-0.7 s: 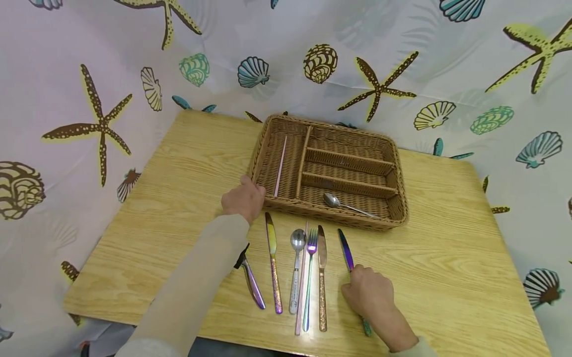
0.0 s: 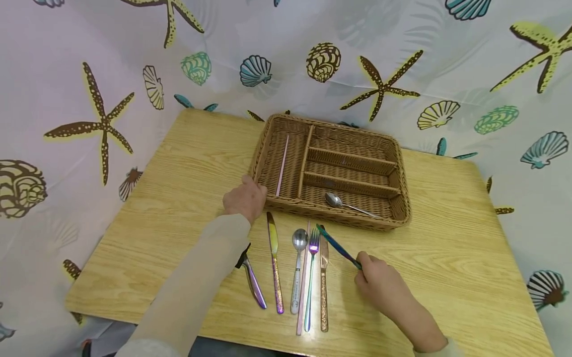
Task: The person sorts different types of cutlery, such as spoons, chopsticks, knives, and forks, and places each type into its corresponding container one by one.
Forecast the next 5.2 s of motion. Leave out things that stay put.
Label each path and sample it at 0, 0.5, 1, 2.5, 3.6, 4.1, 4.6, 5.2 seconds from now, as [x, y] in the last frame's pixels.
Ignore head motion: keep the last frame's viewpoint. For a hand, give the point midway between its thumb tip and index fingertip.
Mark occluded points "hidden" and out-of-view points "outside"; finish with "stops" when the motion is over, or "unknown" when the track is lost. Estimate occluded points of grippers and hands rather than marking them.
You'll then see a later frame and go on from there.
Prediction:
blue iridescent knife: [357, 265] [357, 219] [361, 187] [354, 154] hidden hidden hidden hidden
right hand: [357, 265] [361, 225] [362, 191] [350, 158] [351, 161] [349, 166] [338, 228] [325, 280]

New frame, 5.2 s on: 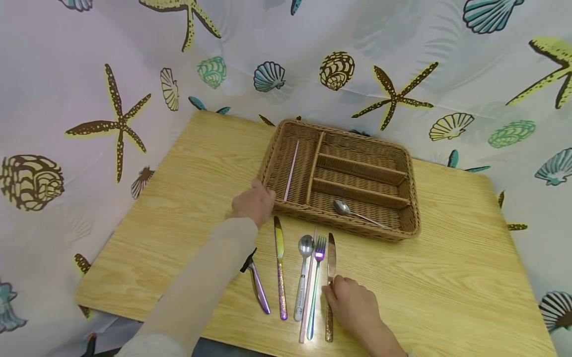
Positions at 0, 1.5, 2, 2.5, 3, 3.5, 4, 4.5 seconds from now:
copper knife: [331, 286] [371, 224] [377, 199] [369, 177] [371, 162] [369, 163] hidden hidden
right hand: [330, 287] [370, 233] [376, 201] [371, 179] [370, 164] [366, 165] [365, 170] [369, 167]

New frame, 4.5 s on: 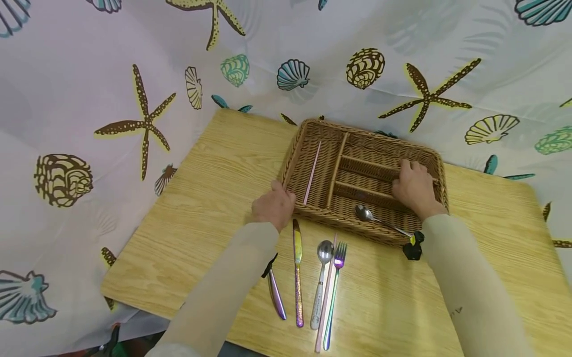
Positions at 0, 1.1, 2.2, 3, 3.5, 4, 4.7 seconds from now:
iridescent fork: [334, 294] [334, 294] [346, 294] [373, 251] [397, 198] [397, 188] [391, 195]
right hand: [395, 171] [355, 253] [347, 283] [370, 249] [393, 200] [389, 185] [384, 184]

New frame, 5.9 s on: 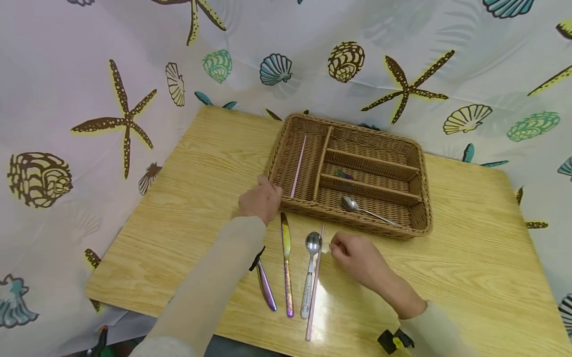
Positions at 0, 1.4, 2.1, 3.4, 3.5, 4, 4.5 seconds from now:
pink chopstick: [316, 282] [342, 280] [334, 260] [315, 174] [313, 170] [306, 166] [307, 167]
right hand: [331, 244] [346, 285] [342, 268] [312, 184] [309, 180] [299, 175] [299, 183]

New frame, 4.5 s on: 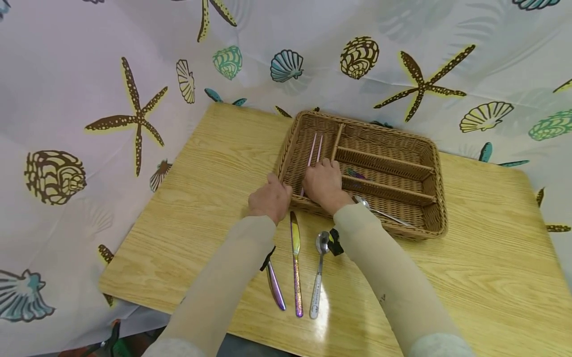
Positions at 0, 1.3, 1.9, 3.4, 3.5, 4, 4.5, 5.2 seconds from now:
silver spoon with white handle: [319, 274] [319, 274] [324, 275] [389, 213] stops
right hand: [309, 182] [319, 231] [326, 269] [386, 210] [385, 210] [383, 211] [384, 208] [350, 206]

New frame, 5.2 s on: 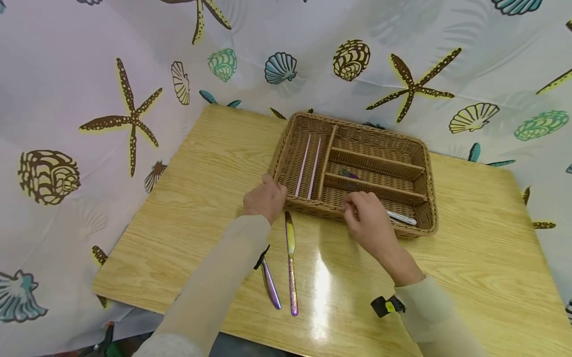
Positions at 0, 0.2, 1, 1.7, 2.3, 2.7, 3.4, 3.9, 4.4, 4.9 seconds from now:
gold and purple iridescent knife: [291, 262] [291, 262] [297, 261] [306, 261] [331, 248] [358, 196] [396, 162] [387, 155] [381, 158] hidden
right hand: [343, 205] [322, 218] [302, 261] [311, 264] [331, 255] [359, 207] [390, 162] [382, 157] [381, 163] [380, 164]

